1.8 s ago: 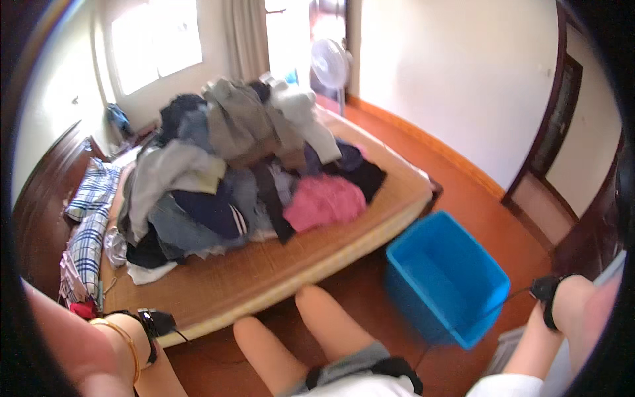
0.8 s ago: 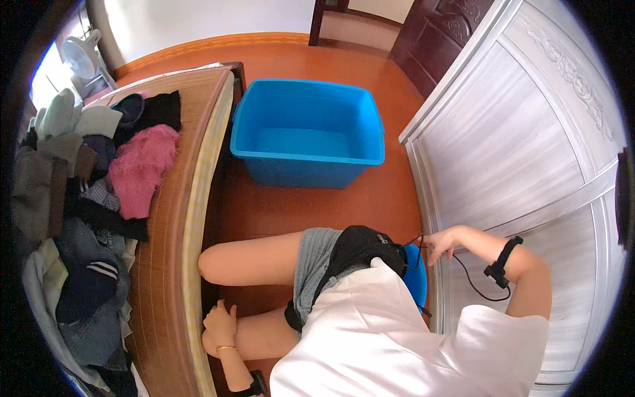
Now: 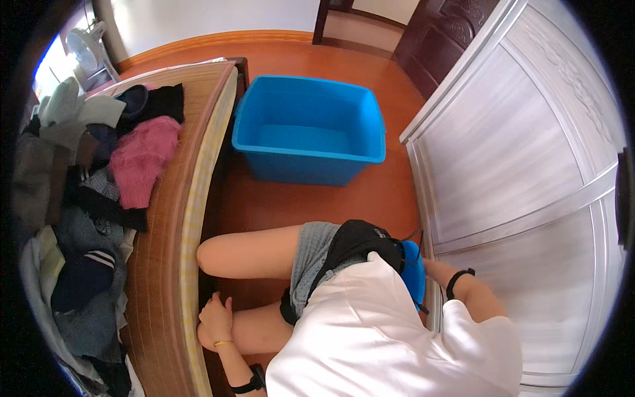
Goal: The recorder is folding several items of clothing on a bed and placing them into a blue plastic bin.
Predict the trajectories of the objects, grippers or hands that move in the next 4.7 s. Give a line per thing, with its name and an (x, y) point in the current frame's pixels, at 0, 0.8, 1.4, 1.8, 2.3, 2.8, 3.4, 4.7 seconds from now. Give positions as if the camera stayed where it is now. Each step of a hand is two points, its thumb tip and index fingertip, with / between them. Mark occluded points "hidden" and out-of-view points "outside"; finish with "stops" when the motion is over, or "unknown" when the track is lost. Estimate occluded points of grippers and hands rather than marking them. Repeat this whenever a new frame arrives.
pile of mixed clothes: (79, 213) (79, 213) (79, 213) (79, 213) (79, 213) (79, 213) (68, 242) (63, 241)
left hand: (227, 297)/(216, 293) (231, 300)/(223, 303) (244, 322)/(239, 329) (226, 337)/(215, 334) (245, 305)/(219, 322) (217, 332)/(196, 335) (114, 310)/(80, 288) (105, 311)/(77, 284)
right hand: (420, 271)/(415, 255) (402, 207)/(398, 221) (385, 130)/(389, 142) (271, 117)/(281, 127) (229, 288)/(210, 285) (227, 258)/(212, 256) (152, 233)/(125, 209) (140, 220)/(117, 201)

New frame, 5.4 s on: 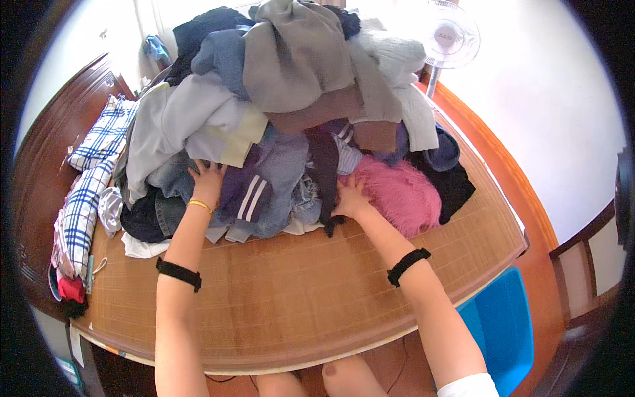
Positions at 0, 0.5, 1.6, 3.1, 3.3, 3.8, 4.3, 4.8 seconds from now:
pile of mixed clothes: (283, 134) (263, 128) (259, 125) stops
green-grey sweatshirt with brown cuffs: (303, 67) (303, 67) (303, 67) (307, 199) (338, 291) (348, 294) (263, 296) (254, 307)
left hand: (209, 193)/(223, 156) (222, 176)/(230, 150) (307, 394)/(277, 379) (293, 390)/(283, 379) (283, 377)/(281, 370) (354, 278)/(351, 250) (185, 284)/(181, 274) (252, 308)/(231, 286)
right hand: (328, 218)/(332, 176) (329, 207)/(331, 170) (361, 359)/(360, 341) (340, 282)/(343, 270) (364, 325)/(362, 315) (368, 290)/(369, 272) (386, 287)/(385, 273) (314, 350)/(302, 335)

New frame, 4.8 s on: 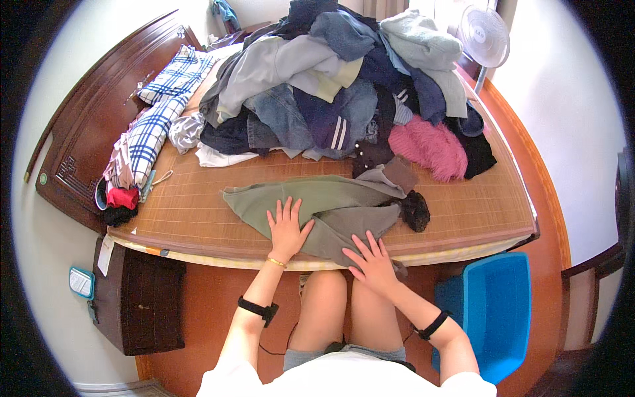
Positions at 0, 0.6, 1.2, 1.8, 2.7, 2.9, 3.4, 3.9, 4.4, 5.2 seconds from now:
green-grey sweatshirt with brown cuffs: (317, 210) (313, 216) (324, 218) (316, 219) (316, 220) (322, 217) (316, 224) stops
blue striped shirt: (402, 112) (402, 112) (402, 112) (402, 112) (402, 112) (402, 112) (402, 112) (402, 112) (399, 114) (349, 238)
left hand: (309, 221)/(297, 199) (307, 253)/(301, 230) (308, 252)/(301, 230) (311, 250)/(304, 228) (309, 248)/(301, 227) (301, 232)/(292, 221) (289, 137)/(288, 122) (383, 128)/(390, 120) (393, 118)/(393, 117) (289, 196)/(299, 184)
right hand: (353, 265)/(347, 247) (386, 200)/(383, 185) (381, 183)/(388, 154) (349, 228)/(343, 212) (347, 230)/(344, 216) (345, 231)/(342, 216) (338, 225)/(336, 210) (338, 220)/(337, 207) stops

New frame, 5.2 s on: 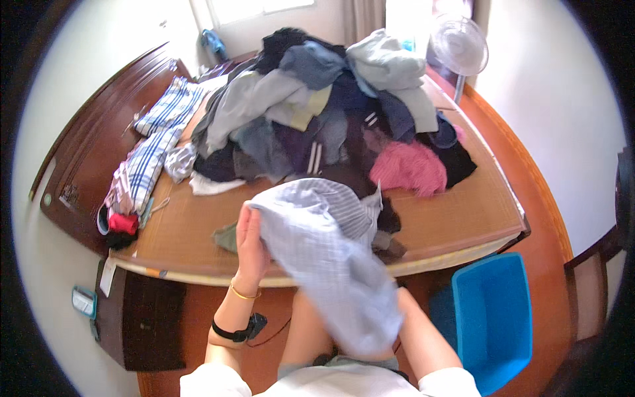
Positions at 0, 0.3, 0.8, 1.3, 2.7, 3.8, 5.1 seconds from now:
blue striped shirt: (327, 253) (259, 302) (291, 306) (322, 281) (332, 345) (329, 310) (340, 333)
left hand: (261, 216)/(270, 205) (264, 286)/(275, 280) (265, 286)/(277, 280) (275, 293)/(285, 297) (262, 355)/(256, 348) (294, 306)/(296, 298) (293, 292)/(291, 290)
right hand: (320, 237)/(318, 226) (327, 276)/(318, 260) (350, 332)/(341, 322) (402, 280)/(394, 276) (406, 345)/(407, 338) (371, 314)/(363, 307) (375, 280)/(371, 278)

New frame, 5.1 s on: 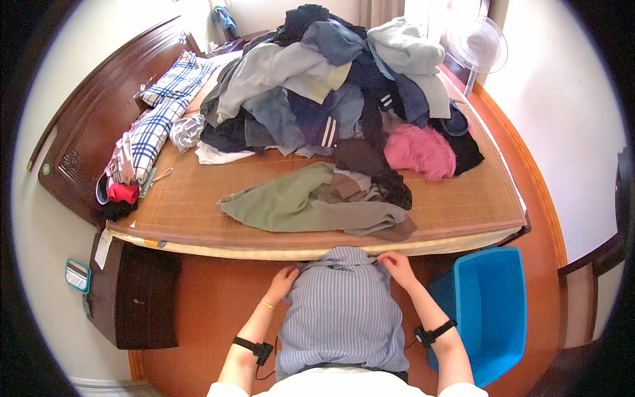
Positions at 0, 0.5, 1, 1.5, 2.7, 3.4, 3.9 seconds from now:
blue striped shirt: (342, 313) (336, 317) (343, 315) (337, 310) (332, 290) stops
left hand: (297, 268)/(294, 267) (282, 266)/(284, 269) (273, 293)/(286, 299) (281, 332)/(284, 333) (339, 279)/(339, 264) (325, 198)/(325, 176) (329, 211)/(325, 202)
right hand: (380, 260)/(376, 258) (359, 262)/(360, 260) (407, 311)/(405, 311) (398, 339)/(395, 316) (331, 277)/(327, 263) (344, 200)/(348, 181) (339, 215)/(329, 200)

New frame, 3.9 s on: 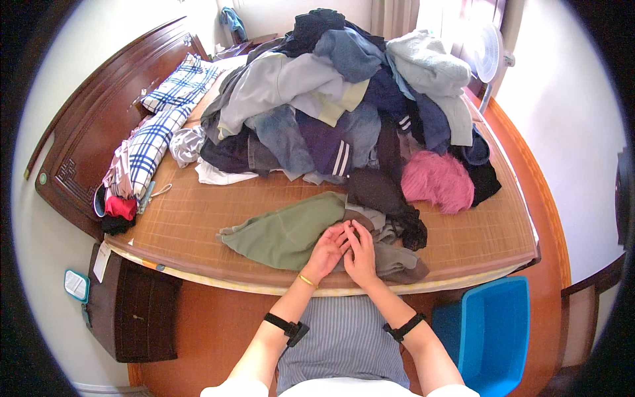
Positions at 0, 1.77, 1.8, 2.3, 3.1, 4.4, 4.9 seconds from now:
black garment with pearl buttons: (385, 198) (380, 198) (379, 198) (389, 224) (368, 298) (433, 346) (431, 349)
left hand: (340, 244)/(335, 235) (344, 243)/(343, 220) (344, 244)/(343, 220) (337, 234)/(343, 222) (358, 294)/(372, 296) (392, 260)/(402, 239) (392, 256)/(401, 237)
right hand: (350, 248)/(340, 233) (366, 202)/(381, 176) (365, 203)/(381, 178) (397, 238)/(399, 223) (386, 301)/(385, 284) (433, 351)/(456, 328) (433, 350)/(451, 331)

